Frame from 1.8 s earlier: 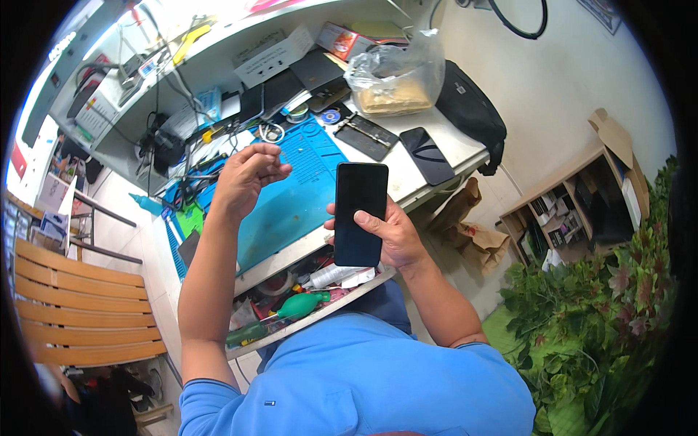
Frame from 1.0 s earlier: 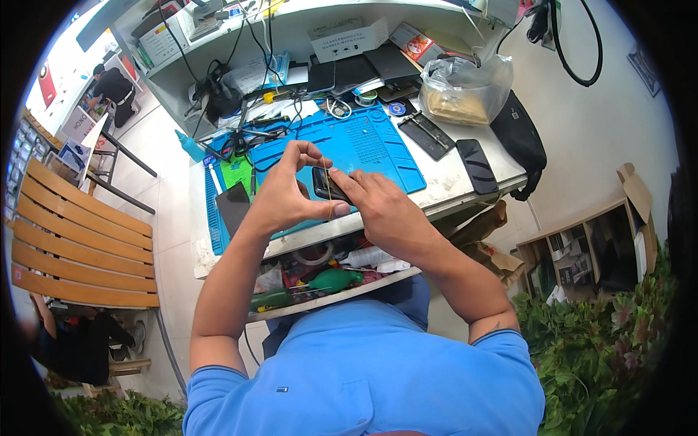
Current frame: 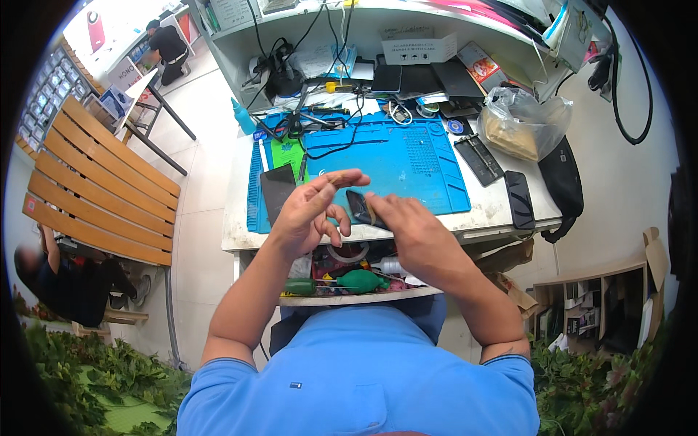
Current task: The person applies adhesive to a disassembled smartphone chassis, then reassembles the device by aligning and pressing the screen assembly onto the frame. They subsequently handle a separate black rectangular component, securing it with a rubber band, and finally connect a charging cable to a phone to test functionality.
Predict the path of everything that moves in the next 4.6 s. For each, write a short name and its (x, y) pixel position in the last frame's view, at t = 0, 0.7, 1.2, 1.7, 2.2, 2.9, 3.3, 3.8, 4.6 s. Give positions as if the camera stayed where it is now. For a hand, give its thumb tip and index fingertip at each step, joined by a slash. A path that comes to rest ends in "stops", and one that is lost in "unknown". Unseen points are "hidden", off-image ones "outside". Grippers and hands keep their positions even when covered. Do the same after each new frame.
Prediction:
black smartphone: (364, 209) (398, 179) (400, 186) (366, 206) (392, 197) (396, 189) (387, 198) (386, 210) (394, 184)
yellow rubber band: (370, 210) (382, 192) (367, 176) (363, 204) (387, 174) (441, 190) (432, 204) (425, 213) hidden
left hand: (339, 198)/(356, 169) (348, 239)/(341, 229) (289, 202)/(295, 175) (355, 212)/(374, 190) (333, 172)/(332, 155) (352, 193)/(350, 175) (347, 201)/(350, 186) (372, 215)/(375, 200) (291, 99)/(293, 89)
right hand: (396, 227)/(376, 189) (407, 196)/(400, 166) (394, 203)/(390, 175) (401, 232)/(381, 201) (388, 209)/(382, 187) (407, 200)/(419, 183) (409, 209)/(410, 194) (412, 215)/(406, 200) (409, 196)/(403, 181)

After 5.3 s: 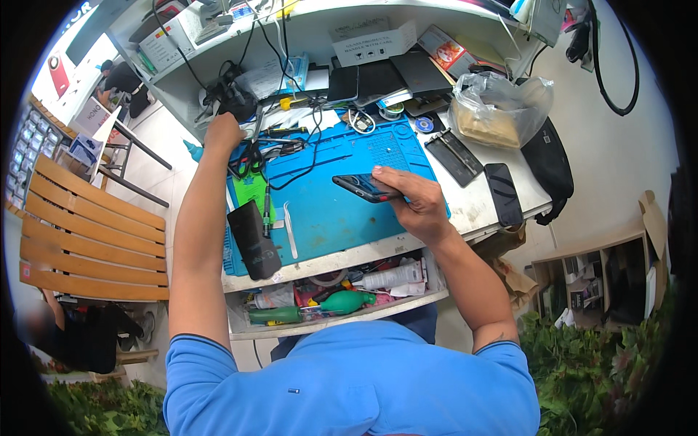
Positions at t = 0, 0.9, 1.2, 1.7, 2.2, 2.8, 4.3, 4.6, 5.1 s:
black smartphone: (368, 187) (362, 199) (365, 198) (374, 191) (375, 167) (355, 172) (366, 101) (355, 80) (311, 166)
yellow rubber band: hidden hidden hidden hidden hidden hidden (358, 129) (338, 104) (317, 206)
light green rubber band: hidden hidden (242, 126) (247, 95) (237, 117) (223, 152) (334, 184) (303, 162) (297, 162)
left hand: (241, 134)/(232, 128) (241, 132)/(241, 125) (235, 134)/(237, 120) (237, 96)/(241, 91) (255, 89)/(260, 84) (219, 159)/(219, 140) (322, 284)/(324, 272) (237, 242)/(242, 210) (222, 180)/(317, 167)
right hand: (388, 191)/(376, 174) (387, 200)/(370, 183) (384, 203)/(370, 187) (384, 199)/(379, 182) (372, 183)/(370, 168) (351, 185)/(347, 167) (373, 77)/(372, 75) (376, 57)/(371, 55) (310, 156)/(310, 134)

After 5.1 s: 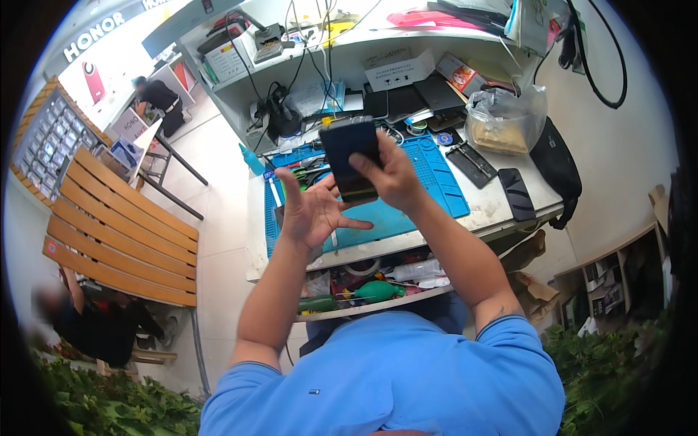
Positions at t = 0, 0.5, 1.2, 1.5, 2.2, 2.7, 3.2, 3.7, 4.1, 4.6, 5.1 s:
black smartphone: (353, 160) (363, 171) (387, 169) (392, 161) (397, 158) (414, 177) (412, 194) (417, 192) stops
yellow rubber band: (358, 193) (374, 204) (396, 208) (399, 204) (399, 204) (424, 207) (426, 218) (427, 216) (429, 214) stops
light green rubber band: (340, 163) (335, 165) (359, 203) (359, 203) (359, 203) (359, 203) (359, 203) (357, 209) (357, 200) (351, 179) (363, 205)
left hand: (280, 168)/(355, 168) (332, 168)/(342, 163) (322, 179)/(322, 169) (299, 155)/(298, 150) (303, 109)/(304, 114) (328, 146)/(324, 152) (313, 171)/(314, 176) (346, 197)/(343, 190) (348, 187)/(343, 185) (348, 169)/(350, 171) (354, 189)/(350, 178)
right hand: (353, 151)/(352, 136) (372, 164)/(367, 148) (389, 166)/(384, 157) (391, 162)/(387, 153) (388, 166)/(383, 158) (399, 169)/(399, 165) (406, 187)/(417, 177) (371, 183)/(373, 178) (364, 178)/(366, 174) (355, 168)/(351, 171) (360, 184)/(355, 188)

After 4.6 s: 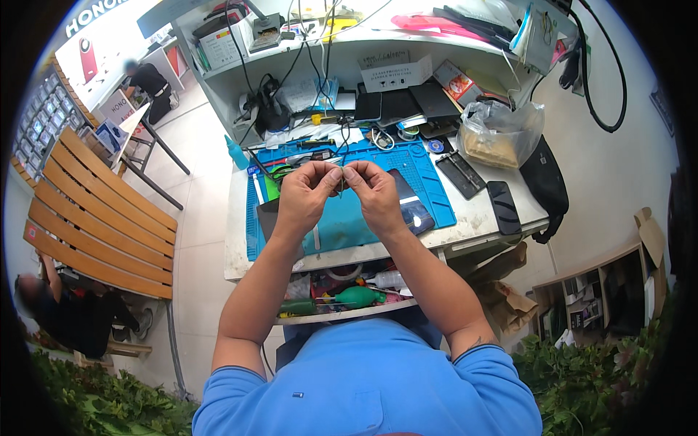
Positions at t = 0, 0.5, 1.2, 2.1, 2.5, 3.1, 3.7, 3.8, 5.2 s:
light green rubber band: (341, 181) (352, 210) (337, 212) (345, 225) (355, 243) (357, 261) (356, 259) (354, 255) (366, 277)
left hand: (338, 171)/(340, 172) (344, 192)/(340, 180) (328, 211)/(330, 206) (340, 230)/(341, 229) (349, 249)/(341, 248) (354, 266)/(344, 265) (351, 269)/(347, 262) (348, 265)/(345, 258) (364, 280)/(359, 277)
right hand: (346, 170)/(341, 172) (350, 188)/(344, 191) (340, 217)/(335, 219) (347, 231)/(346, 243) (363, 246)/(363, 244) (366, 268)/(368, 267) (364, 269)/(360, 267) (358, 265)/(356, 262) (373, 284)/(373, 284)

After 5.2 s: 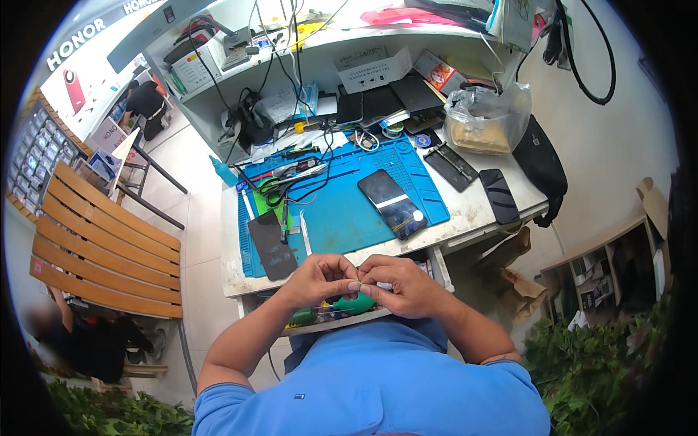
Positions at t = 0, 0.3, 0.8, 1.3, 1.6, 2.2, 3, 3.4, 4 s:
light green rubber band: (359, 283) (360, 288) (361, 293) (363, 288) (359, 285) (353, 270) (359, 273) (363, 271) (364, 265)
left hand: (358, 287)/(353, 283) (357, 291)/(355, 287) (359, 292)/(356, 289) (361, 294)/(359, 291) (353, 289)/(355, 288) (349, 274)/(344, 270) (354, 274)/(352, 271) (356, 274)/(352, 269) (356, 269)/(350, 265)
right hand: (366, 291)/(367, 290) (366, 296)/(370, 294) (366, 299)/(368, 298) (367, 290)/(368, 291) (368, 284)/(364, 287) (361, 274)/(360, 272) (366, 279)/(364, 276) (369, 277)/(368, 276) (372, 270)/(372, 271)

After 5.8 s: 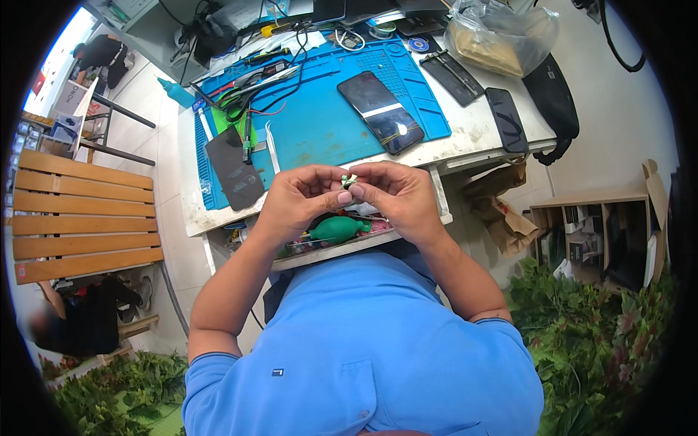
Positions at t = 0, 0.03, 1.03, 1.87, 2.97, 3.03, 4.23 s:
black smartphone: (380, 112) (380, 112) (375, 108) (335, 126) (334, 130) (336, 130) (335, 100)
yellow rubber band: (398, 133) (398, 133) hidden (374, 143) (373, 148) (374, 146) (378, 121)
light green rubber band: (348, 181) (349, 183) (306, 176) (309, 112) (302, 122) (305, 119) (299, 84)
left hand: (342, 191)/(343, 177) (340, 193)/(341, 180) (300, 182)/(301, 178) (301, 118)/(300, 109) (296, 123)/(291, 111) (300, 121)/(293, 112) (285, 139)/(284, 132)
right hand: (358, 185)/(353, 172) (360, 183)/(355, 171) (369, 109)/(394, 92) (313, 111)/(311, 104) (306, 124)/(318, 118) (307, 123)/(316, 117) (302, 101)/(310, 86)

